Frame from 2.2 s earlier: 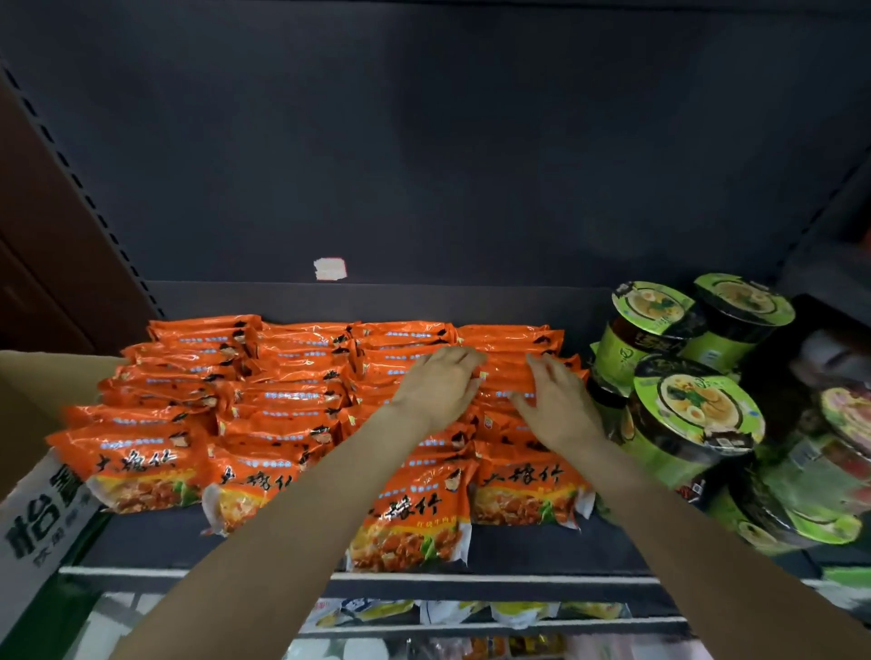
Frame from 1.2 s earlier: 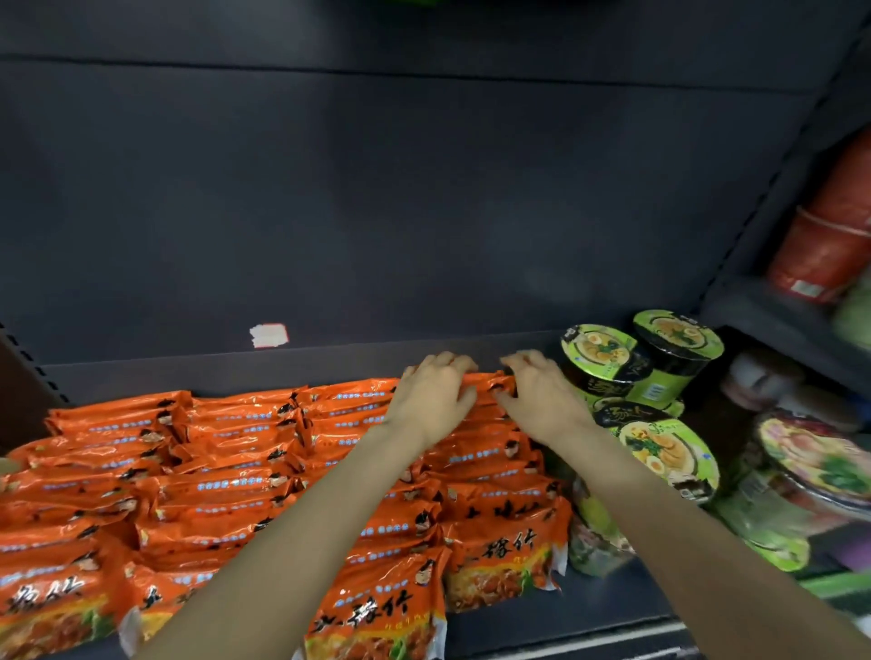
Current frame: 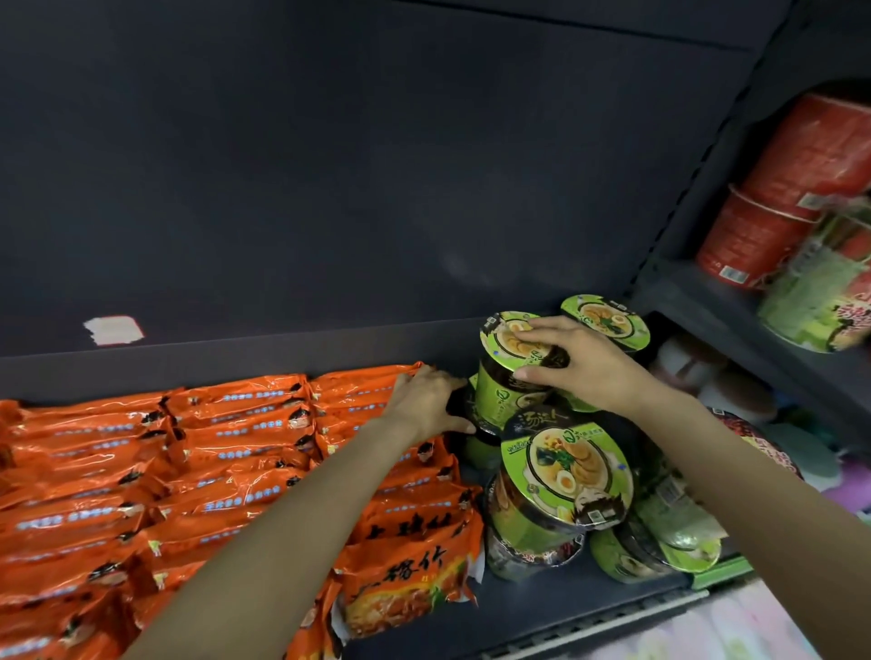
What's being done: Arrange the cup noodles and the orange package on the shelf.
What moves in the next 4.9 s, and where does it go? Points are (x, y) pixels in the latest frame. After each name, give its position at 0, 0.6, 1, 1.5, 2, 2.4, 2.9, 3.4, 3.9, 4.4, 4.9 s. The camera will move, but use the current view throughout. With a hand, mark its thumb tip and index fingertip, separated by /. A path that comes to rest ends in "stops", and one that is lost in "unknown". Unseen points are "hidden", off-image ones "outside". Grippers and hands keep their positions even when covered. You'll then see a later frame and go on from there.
green noodle cup: (513, 365) (516, 359) (513, 361) (513, 358) (514, 359) (509, 355) (511, 356) (515, 354) (514, 351) (523, 356) (533, 347)
green noodle cup: (606, 327) (606, 327) (606, 327) (606, 327) (606, 327) (606, 327) (606, 327) (606, 327) (606, 327) (587, 353) (578, 349)
left hand: (476, 423)/(466, 370) (491, 411)/(475, 369) (473, 403)/(477, 373) (480, 404)/(480, 376) (476, 405)/(477, 373) (474, 409)/(465, 384) (479, 406)/(477, 382) (478, 405)/(474, 386) (489, 399)/(480, 378) (534, 330)/(531, 301) (561, 353)/(545, 322)
right hand: (512, 372)/(508, 328) (517, 373)/(514, 336) (513, 356)/(514, 338) (515, 361)/(509, 334) (519, 363)/(509, 328) (514, 368)/(503, 322) (519, 365)/(517, 318) (522, 364)/(527, 318) (525, 368)/(526, 316) (595, 347)/(593, 314) (588, 344)/(588, 315)

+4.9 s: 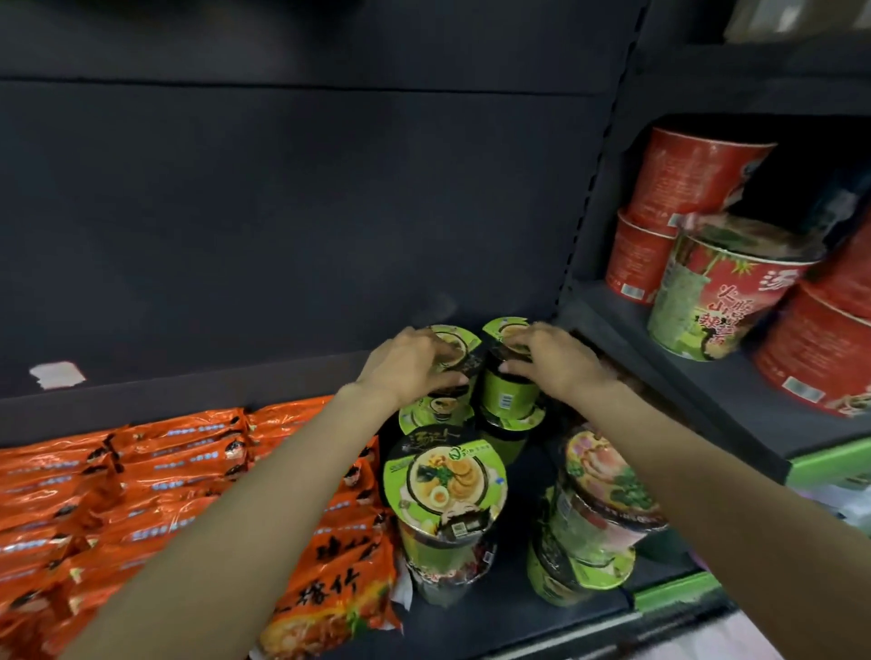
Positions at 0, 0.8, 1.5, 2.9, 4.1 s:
green noodle cup: (442, 501) (442, 501) (442, 501) (442, 501) (456, 483)
left hand: (466, 374)/(459, 345) (465, 376)/(460, 350) (464, 375)/(459, 350) (412, 427)/(411, 401) (446, 463)/(421, 420)
right hand: (498, 365)/(503, 337) (526, 377)/(512, 357) (536, 376)/(518, 338) (488, 434)/(477, 407) (479, 503)/(466, 438)

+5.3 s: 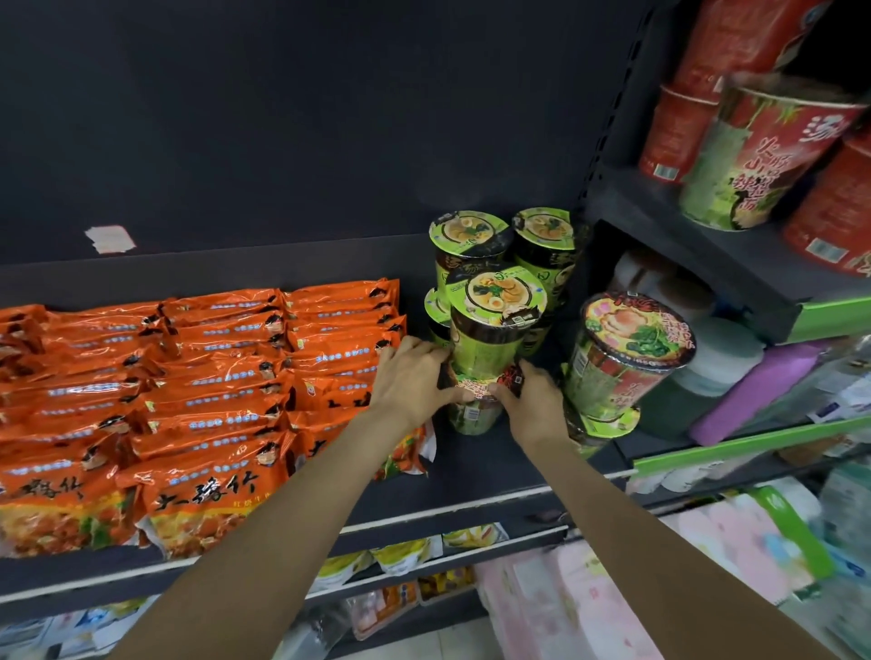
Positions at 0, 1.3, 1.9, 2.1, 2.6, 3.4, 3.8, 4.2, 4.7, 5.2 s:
left hand: (472, 386)/(449, 336) (444, 389)/(443, 356) (449, 385)/(450, 350) (448, 389)/(452, 361) (438, 386)/(437, 358) (443, 386)/(458, 362) (443, 381)/(443, 337) (446, 383)/(439, 335) (445, 395)/(445, 346) (437, 399)/(451, 352)
right hand: (493, 382)/(517, 357) (477, 409)/(486, 389) (485, 419)/(490, 394) (488, 400)/(500, 385) (482, 412)/(498, 398) (482, 391)/(512, 376) (498, 394)/(505, 383) (488, 395)/(497, 367) (486, 395)/(516, 358) (496, 400)/(515, 358)

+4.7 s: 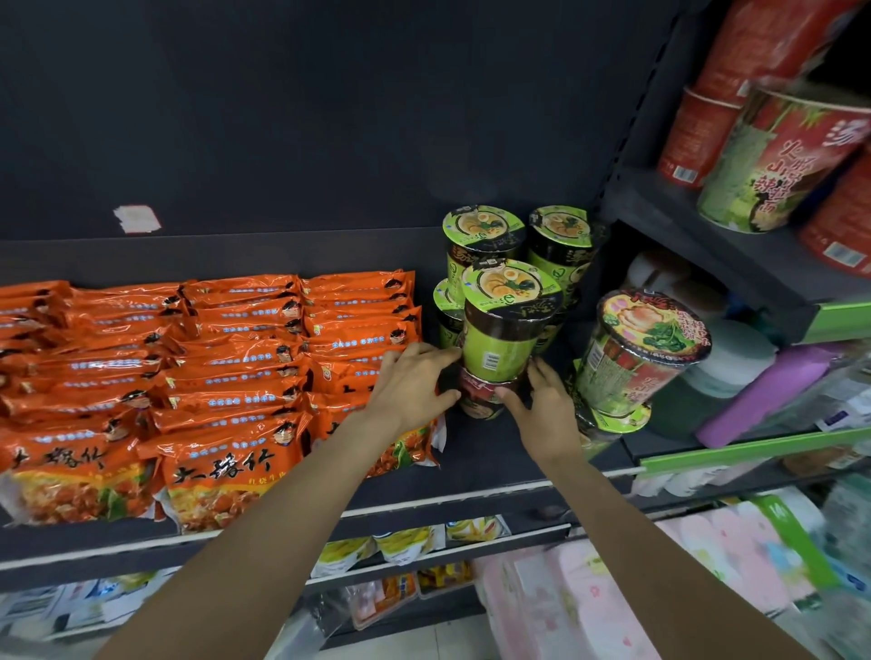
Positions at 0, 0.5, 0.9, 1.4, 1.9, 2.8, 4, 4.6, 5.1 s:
green noodle cup: (505, 318) (508, 318) (506, 319) (501, 312) (504, 316) (508, 294) stops
pink noodle cup: (640, 351) (640, 351) (640, 351) (640, 351) (640, 351) (622, 345) (570, 303) (577, 300) (590, 302)
green noodle cup: (606, 423) (606, 423) (606, 423) (606, 423) (606, 423) (606, 423) (607, 383) (624, 381) (624, 381)
left hand: (459, 385)/(460, 337) (452, 388)/(467, 343) (464, 347)/(456, 297) (460, 314)/(491, 277) (490, 296)/(498, 277) (565, 340)/(571, 302) (580, 384)/(547, 338) (592, 352)/(563, 304) (616, 318)/(596, 263)
right hand: (499, 386)/(530, 352) (508, 392)/(529, 352) (512, 358)/(572, 301) (531, 307)/(534, 274) (538, 316)/(524, 282) (622, 345)/(630, 317) (602, 372)/(615, 337) (612, 344)/(649, 292) (643, 327)/(663, 280)

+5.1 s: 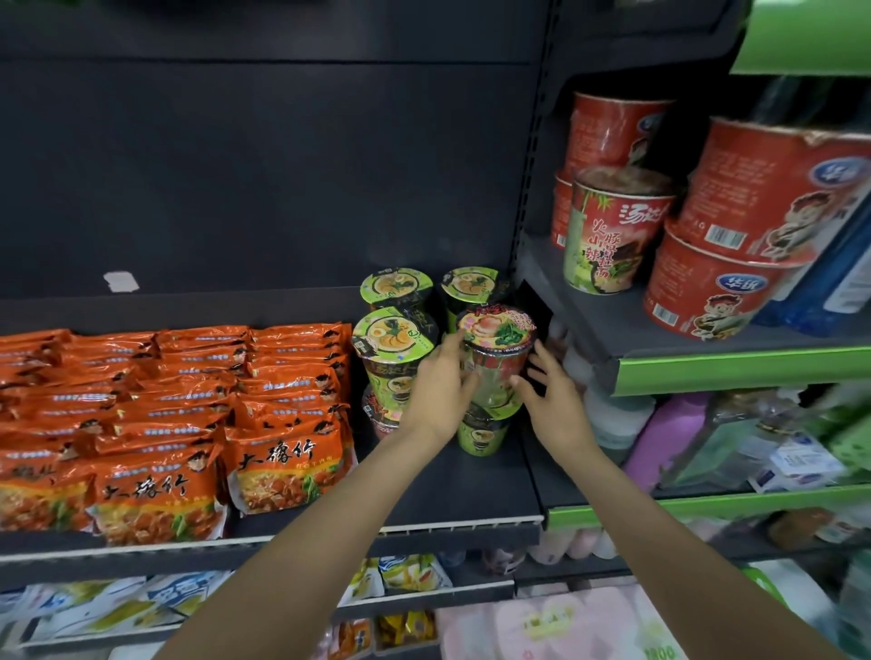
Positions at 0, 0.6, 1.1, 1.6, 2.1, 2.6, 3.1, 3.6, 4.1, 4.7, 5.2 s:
left hand: (477, 369)/(463, 320) (483, 355)/(475, 340) (484, 355)/(487, 330) (487, 356)/(486, 333) (485, 354)/(494, 332) (479, 354)/(489, 332) (470, 365)/(479, 352) (457, 372)/(474, 344) (473, 356)/(492, 326) (475, 351)/(486, 329) (463, 346)/(479, 329)
right hand: (510, 378)/(535, 335) (513, 368)/(526, 317) (490, 418)/(521, 383) (488, 418)/(504, 393) (491, 420)/(511, 386) (482, 416)/(509, 385) (498, 414)/(499, 382) (479, 405)/(500, 370) (488, 388)/(534, 326) (510, 370)/(506, 332) (516, 367)/(504, 332)

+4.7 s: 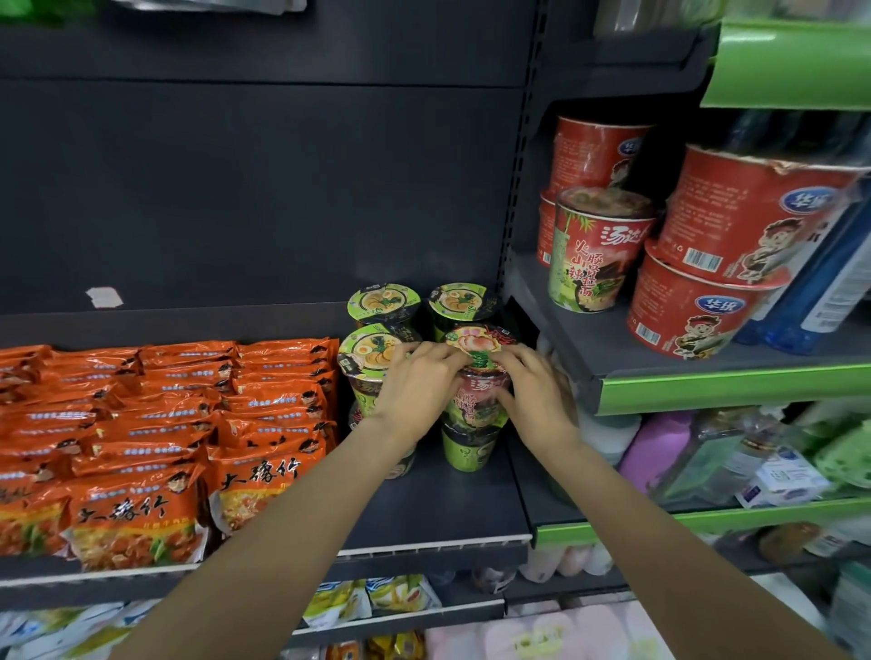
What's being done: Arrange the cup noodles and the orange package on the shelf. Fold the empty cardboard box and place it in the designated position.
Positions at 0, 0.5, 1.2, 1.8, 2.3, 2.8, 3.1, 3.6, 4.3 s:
left hand: (461, 368)/(472, 346) (450, 363)/(465, 345) (457, 367)/(461, 342) (379, 388)/(375, 373) outside outside outside outside outside
right hand: (496, 387)/(492, 349) (503, 384)/(490, 349) (494, 390)/(492, 349) (434, 406)/(423, 386) outside/(6, 578) outside outside outside outside

